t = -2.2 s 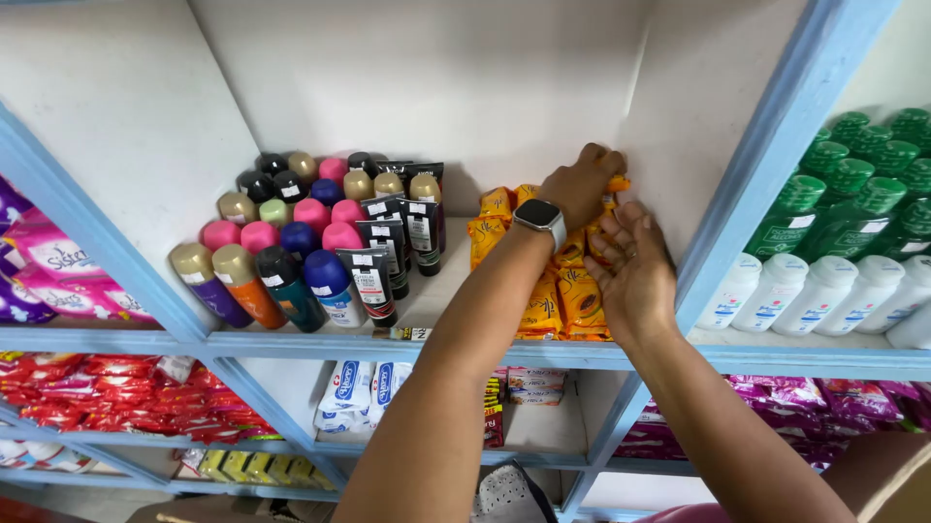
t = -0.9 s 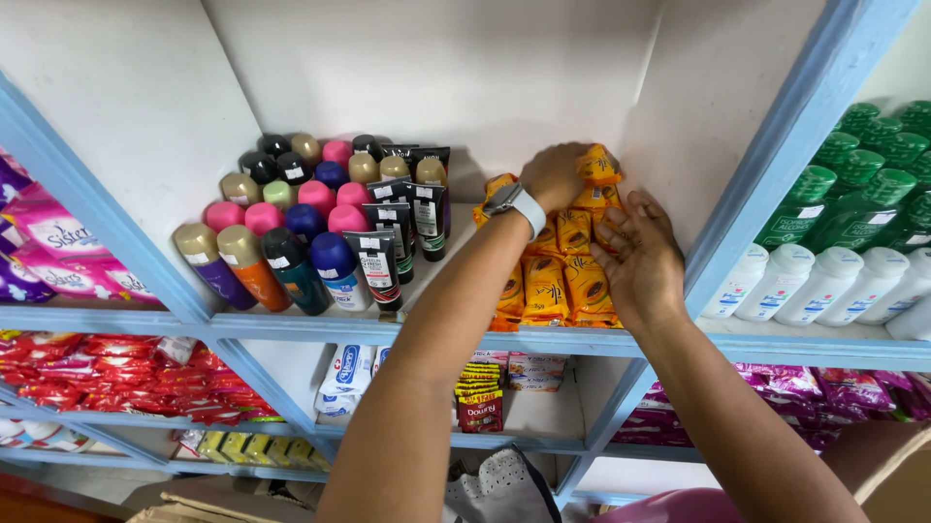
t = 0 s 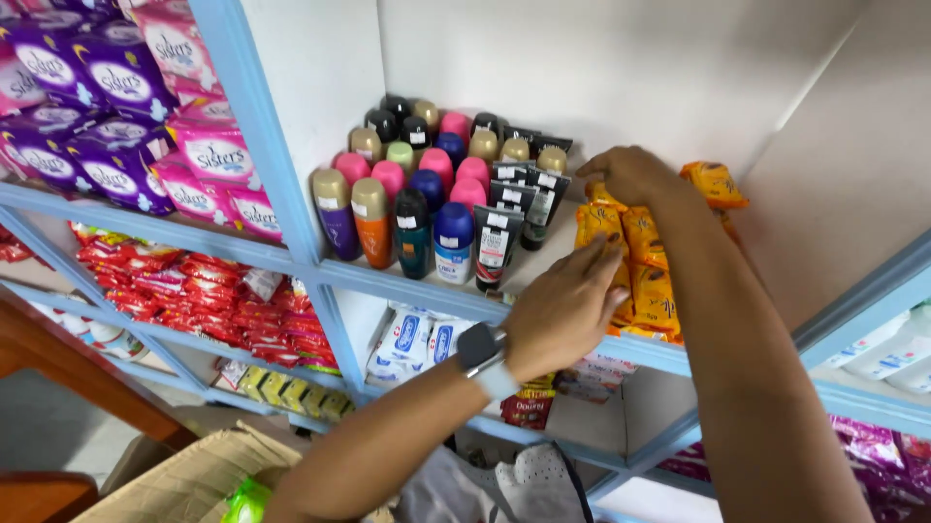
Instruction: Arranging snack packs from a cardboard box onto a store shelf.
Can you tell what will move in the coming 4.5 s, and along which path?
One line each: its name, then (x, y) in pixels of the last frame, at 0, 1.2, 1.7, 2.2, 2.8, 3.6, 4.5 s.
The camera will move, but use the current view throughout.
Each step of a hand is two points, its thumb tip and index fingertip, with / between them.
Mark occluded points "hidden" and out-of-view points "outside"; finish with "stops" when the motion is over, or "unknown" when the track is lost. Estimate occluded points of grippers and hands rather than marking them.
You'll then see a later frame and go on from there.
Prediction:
orange snack pack: hidden hidden hidden hidden hidden outside (561, 331)
left hand: (621, 294)/(615, 247) (609, 236)/(587, 199) (614, 231)/(603, 190) (462, 413)/(493, 350) outside outside (522, 412)/(559, 393)
right hand: (586, 183)/(579, 175) (607, 194)/(598, 178) (604, 165)/(609, 162) (875, 277)/(729, 207) outside outside (582, 331)/(570, 273)

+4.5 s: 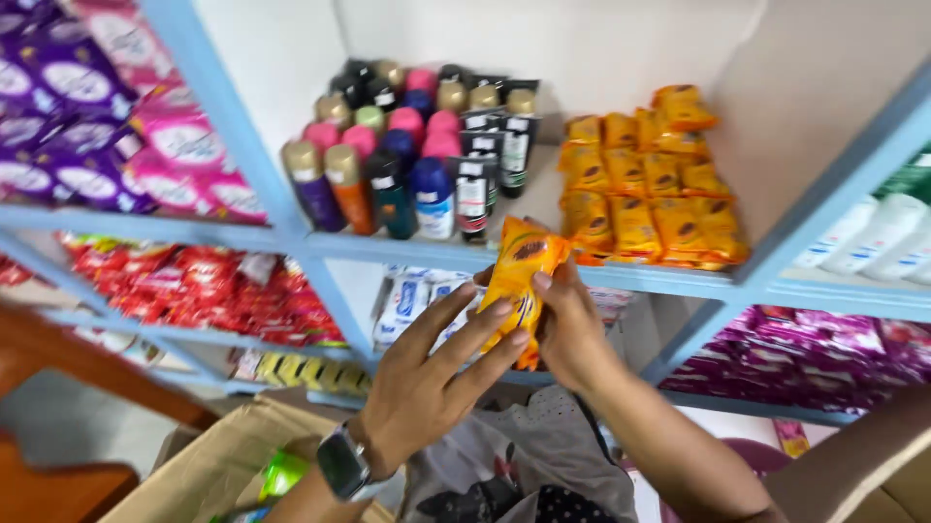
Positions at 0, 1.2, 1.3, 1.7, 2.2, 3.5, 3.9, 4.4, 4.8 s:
orange snack pack: (521, 279) (650, 93) (652, 93) (654, 97) (661, 94) stops
orange snack pack: hidden hidden hidden hidden hidden outside outside (357, 499) (464, 371)
left hand: (490, 359)/(516, 333) (642, 116)/(653, 92) (640, 118)/(648, 92) (623, 109)/(652, 87) (448, 360)/(453, 339) outside outside outside/(336, 463) (471, 432)/(445, 349)
right hand: (542, 276)/(530, 225) (697, 115)/(692, 85) (693, 113)/(694, 81) (687, 102)/(711, 68) (772, 70)/(774, 58) outside outside (375, 458)/(313, 508) (487, 330)/(482, 319)

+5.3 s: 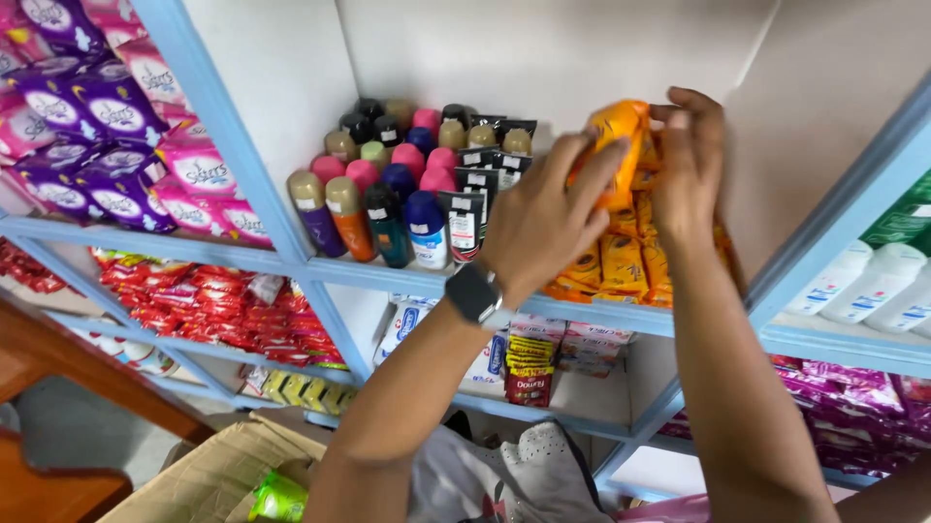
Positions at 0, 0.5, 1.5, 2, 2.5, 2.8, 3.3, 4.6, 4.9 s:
orange snack pack: (617, 150) (599, 132) (608, 137) stops
orange snack pack: hidden hidden hidden hidden hidden hidden outside (300, 478) (337, 434)
left hand: (603, 205)/(619, 141) (603, 168)/(615, 133) (525, 358)/(566, 327) outside/(345, 498) outside outside outside (271, 431)/(257, 398) (346, 498)/(361, 459)
right hand: (685, 116)/(675, 89) (647, 166)/(638, 134) (684, 128)/(703, 83) (315, 474)/(297, 470) outside outside outside (338, 504)/(322, 488) (383, 395)/(343, 415)

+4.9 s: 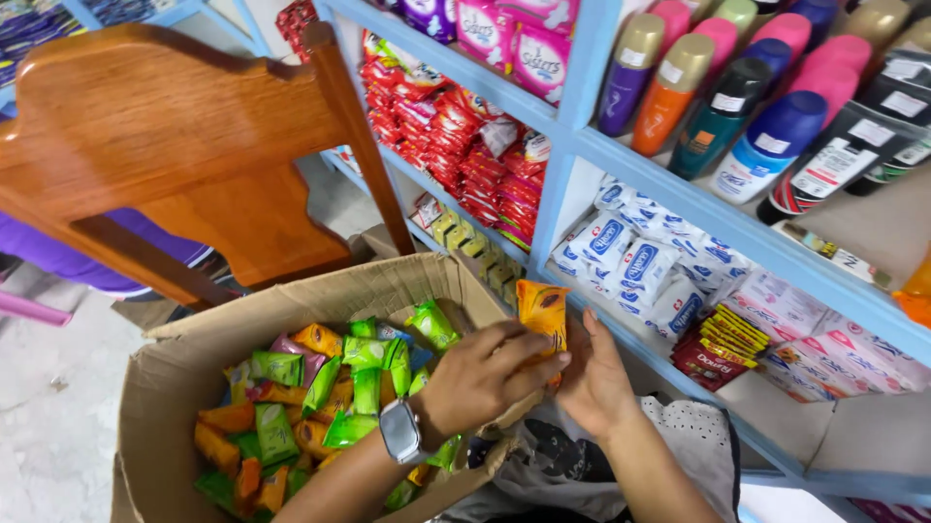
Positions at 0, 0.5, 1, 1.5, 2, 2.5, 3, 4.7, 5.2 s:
orange snack pack: (543, 323) (785, 346) outside outside outside outside stops
left hand: (530, 383)/(565, 362) (726, 404)/(777, 411) outside outside outside outside (562, 391)/(576, 371) (519, 406)/(520, 392) (351, 364)/(354, 363)
right hand: (594, 310)/(538, 305) (861, 422)/(787, 319) outside outside outside outside outside (626, 316)/(614, 305) (488, 427)/(482, 404)

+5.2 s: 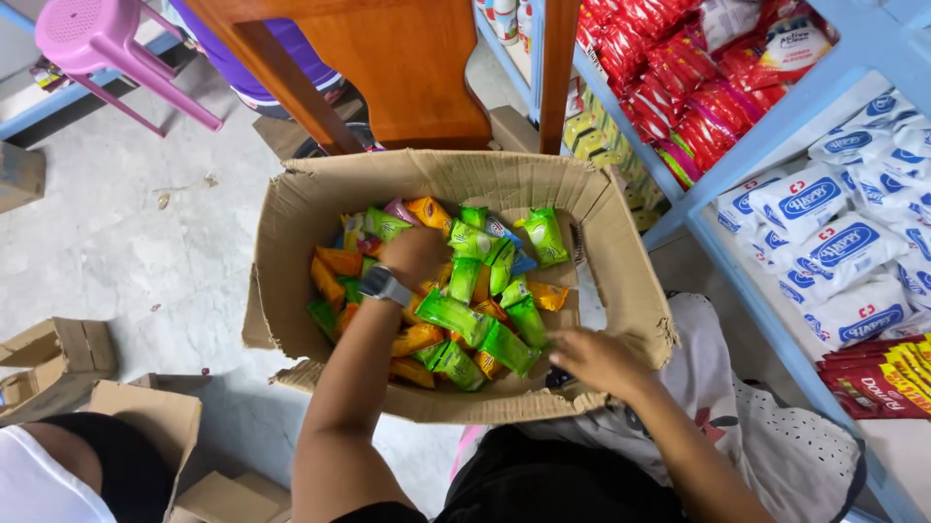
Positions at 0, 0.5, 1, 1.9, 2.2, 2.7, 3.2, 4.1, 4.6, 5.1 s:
orange snack pack: hidden (402, 245) (475, 250) (841, 352) outside outside outside outside outside outside
left hand: (434, 254)/(436, 254) (395, 236)/(393, 230) (455, 240)/(450, 233) (728, 309)/(751, 303) (853, 375)/(856, 284) outside outside outside (787, 419)/(836, 382) (557, 380)/(572, 366)
right hand: (550, 358)/(549, 334) (549, 366)/(542, 337) (552, 344)/(558, 302) (894, 380)/(930, 346) (912, 368)/outside outside outside outside (904, 339)/outside (518, 316)/(506, 301)

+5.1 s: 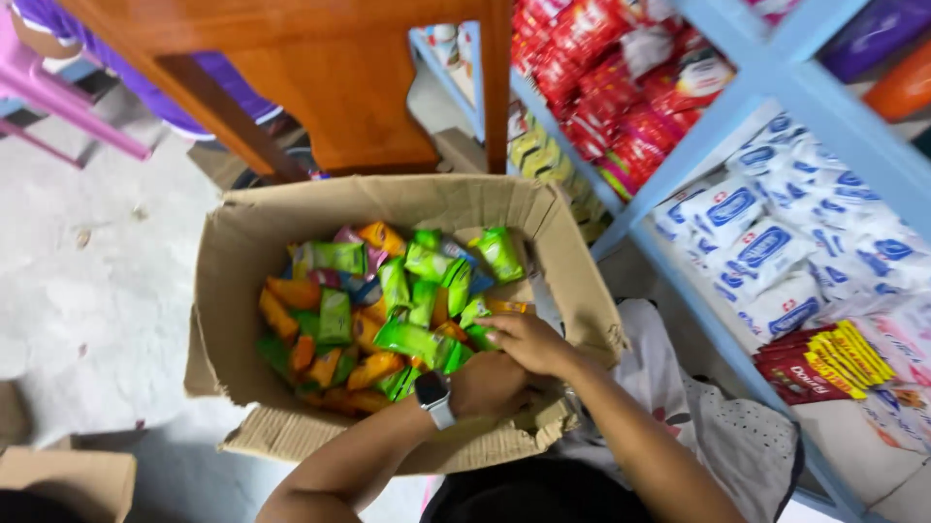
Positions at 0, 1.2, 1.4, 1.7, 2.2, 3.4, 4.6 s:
orange snack pack: hidden (408, 264) (460, 285) (532, 360) (652, 344) outside outside
left hand: (532, 405)/(547, 389) (407, 288)/(397, 263) (455, 310)/(443, 286) (561, 320)/(552, 316) (669, 336)/(692, 281) outside outside
right hand: (492, 339)/(479, 324) (520, 362)/(513, 339) (509, 348)/(509, 300) (545, 360)/(550, 289) (698, 319)/(674, 294) outside outside

